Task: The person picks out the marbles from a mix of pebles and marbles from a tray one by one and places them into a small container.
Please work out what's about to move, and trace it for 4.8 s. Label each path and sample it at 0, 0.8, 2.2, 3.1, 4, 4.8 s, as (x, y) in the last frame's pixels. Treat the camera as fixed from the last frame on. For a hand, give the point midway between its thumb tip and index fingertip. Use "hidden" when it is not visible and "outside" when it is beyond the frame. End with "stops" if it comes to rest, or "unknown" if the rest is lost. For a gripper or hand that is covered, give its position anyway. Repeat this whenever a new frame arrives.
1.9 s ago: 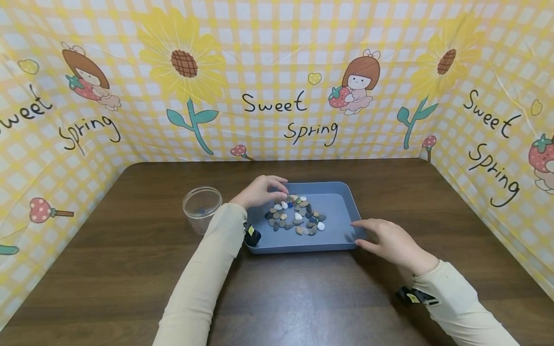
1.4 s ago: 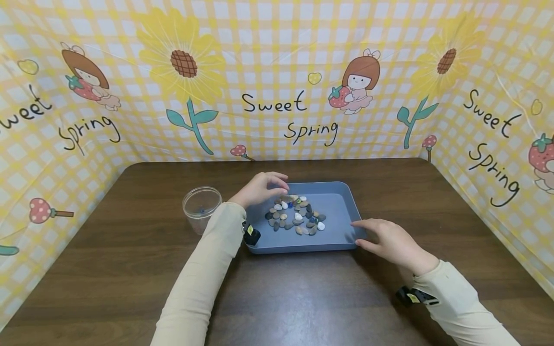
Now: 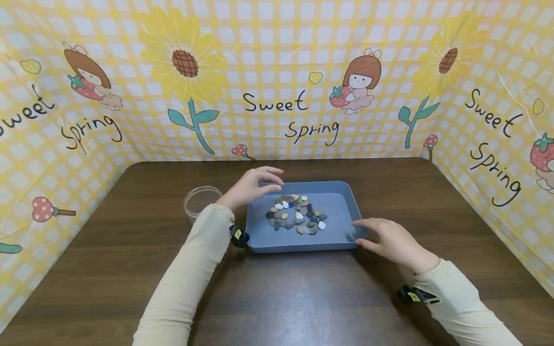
clear glass marble: (282, 186) (271, 187) (242, 186) (222, 186) (215, 193) (217, 200)
left hand: (273, 187) (262, 188) (233, 185) (214, 185) (207, 194) (209, 200)

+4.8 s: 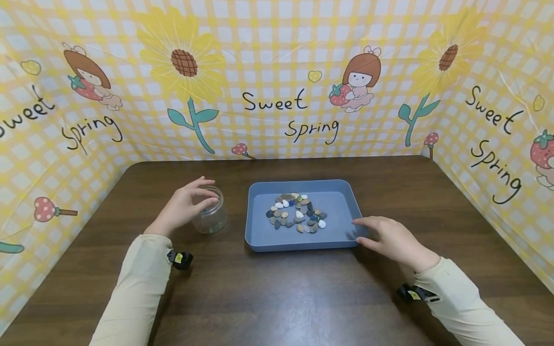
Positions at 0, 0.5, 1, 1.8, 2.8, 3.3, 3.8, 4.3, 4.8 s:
left hand: (209, 200) (216, 194) (241, 187) (273, 182) (286, 188) (287, 195) (285, 201) stops

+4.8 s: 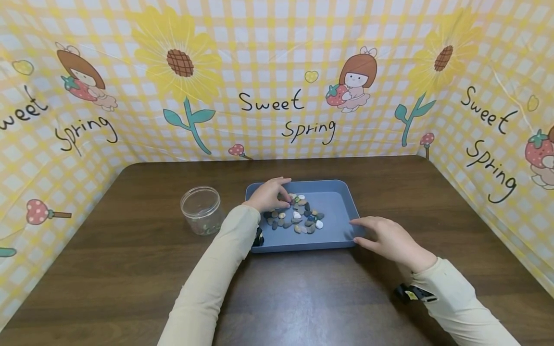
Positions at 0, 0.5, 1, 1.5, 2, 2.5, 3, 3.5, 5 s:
dark blue marble: (289, 204) (290, 204) (291, 201) (292, 196) (295, 189) (292, 187) (286, 187) (277, 186) (246, 186)
left hand: (280, 204) (280, 205) (281, 201) (282, 197) (285, 192) (283, 190) (276, 190) (267, 188) (238, 189)

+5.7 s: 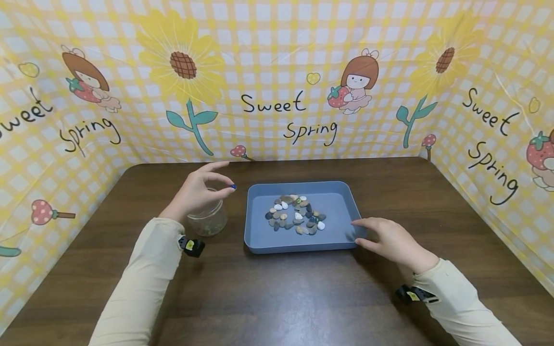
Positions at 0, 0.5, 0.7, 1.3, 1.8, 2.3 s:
dark blue marble: (234, 186) (221, 187) (218, 189) (212, 193) (213, 197) hidden
left hand: (225, 189) (213, 190) (210, 192) (205, 196) (206, 199) (217, 193)

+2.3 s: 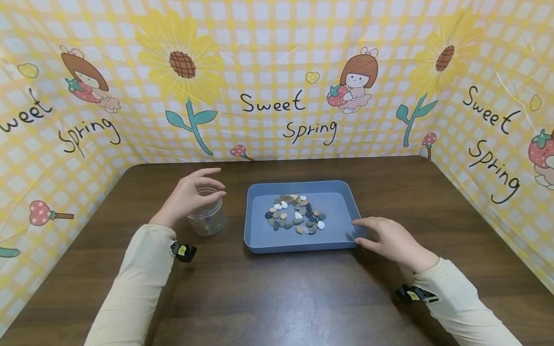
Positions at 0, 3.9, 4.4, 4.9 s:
left hand: (216, 193) (302, 217) stops

